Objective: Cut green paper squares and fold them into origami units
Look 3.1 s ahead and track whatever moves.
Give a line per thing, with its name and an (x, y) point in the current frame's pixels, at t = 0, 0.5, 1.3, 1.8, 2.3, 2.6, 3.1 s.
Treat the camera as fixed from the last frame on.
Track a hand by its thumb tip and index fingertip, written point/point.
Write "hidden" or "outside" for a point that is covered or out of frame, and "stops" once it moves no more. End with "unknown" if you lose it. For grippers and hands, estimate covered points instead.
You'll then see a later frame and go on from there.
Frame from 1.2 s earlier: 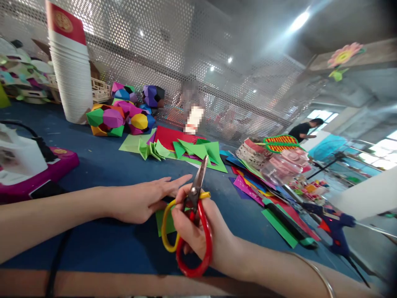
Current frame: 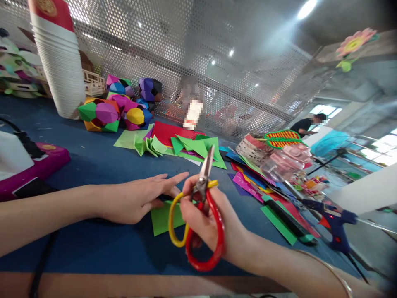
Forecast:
scissors with red and yellow handles: (199, 209) (201, 201) (244, 207) (240, 198) stops
green origami paper square: (167, 217) (170, 217) (176, 215) (175, 215) (175, 205) (175, 215) (174, 183)
left hand: (162, 202)/(191, 177) (162, 201)/(188, 178) (162, 201)/(192, 175) (167, 182)/(185, 164) (185, 187)/(188, 171) (177, 210)/(189, 172) (175, 189)/(180, 166)
right hand: (180, 201)/(186, 193) (187, 202)/(189, 191) (240, 201)/(242, 191) (174, 241)/(173, 197) (195, 200)/(193, 209) (200, 213)/(189, 224) (185, 208)/(179, 201)

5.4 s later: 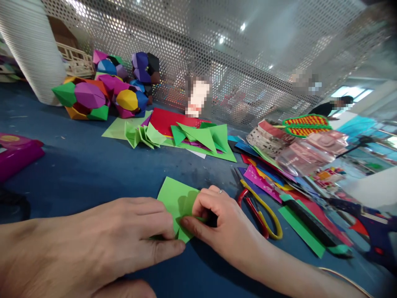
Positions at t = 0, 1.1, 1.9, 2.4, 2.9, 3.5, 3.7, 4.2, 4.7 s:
green origami paper square: (179, 207) (184, 206) (188, 211) (184, 215) (192, 214) stops
right hand: (183, 219)/(201, 225) (202, 211)/(197, 212) (219, 230)/(206, 230) (214, 256)/(186, 251) (209, 263)/(178, 258) (208, 264)/(177, 256) (207, 263)/(177, 255) (210, 265)/(178, 260) (203, 270)/(170, 253)

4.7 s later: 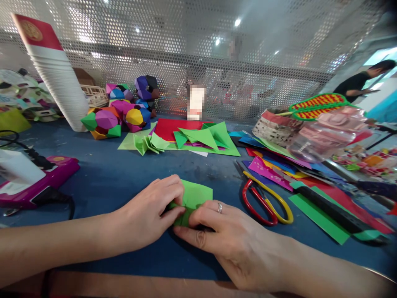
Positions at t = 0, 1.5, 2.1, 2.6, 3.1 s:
left hand: (181, 203)/(175, 211) (172, 200)/(165, 180) (177, 230)/(182, 235) (177, 237)/(181, 232) (177, 270)/(197, 252)
right hand: (204, 248)/(174, 234) (195, 244)/(174, 233) (192, 243)/(172, 236) (214, 198)/(203, 190) (227, 194)/(207, 180)

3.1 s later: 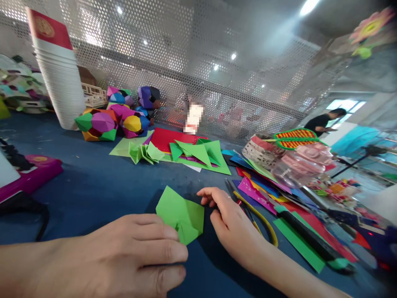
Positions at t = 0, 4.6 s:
green origami paper square: (182, 215) (191, 238)
left hand: outside/(187, 281) (176, 283)/(185, 270)
right hand: (218, 213)/(199, 197) (202, 217)/(195, 204)

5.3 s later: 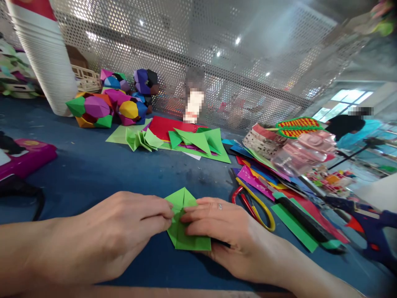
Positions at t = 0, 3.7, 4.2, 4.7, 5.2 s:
green origami paper square: (184, 220) (179, 212) (181, 215) (180, 214) (188, 175)
right hand: (195, 247)/(184, 238) (190, 215)/(192, 196) (191, 208)/(194, 191) (187, 217)/(197, 212) (192, 152)/(188, 155)

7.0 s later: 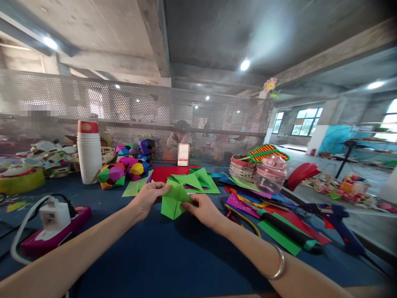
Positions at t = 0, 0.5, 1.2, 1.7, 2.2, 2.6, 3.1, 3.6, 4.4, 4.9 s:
green origami paper square: (174, 201) (175, 200) (182, 192) (184, 191) (182, 197) (179, 200) (178, 200) (173, 199) (175, 203) (174, 204)
left hand: (171, 185)/(172, 189) (173, 189)/(174, 190) (183, 200)/(180, 196) (178, 196)/(171, 202) (177, 195)/(172, 198) (175, 202)/(177, 199) (180, 204)/(179, 201) (175, 191)/(174, 192) (177, 204)/(179, 201) (176, 205)/(179, 202)
right hand: (180, 204)/(183, 211) (179, 200)/(181, 209) (186, 198)/(190, 203) (187, 197)/(187, 198) (187, 203)/(182, 207) (183, 202)/(180, 199) (186, 203)/(182, 204) (186, 204)/(180, 190) (180, 207)/(180, 197) (179, 209)/(181, 210)

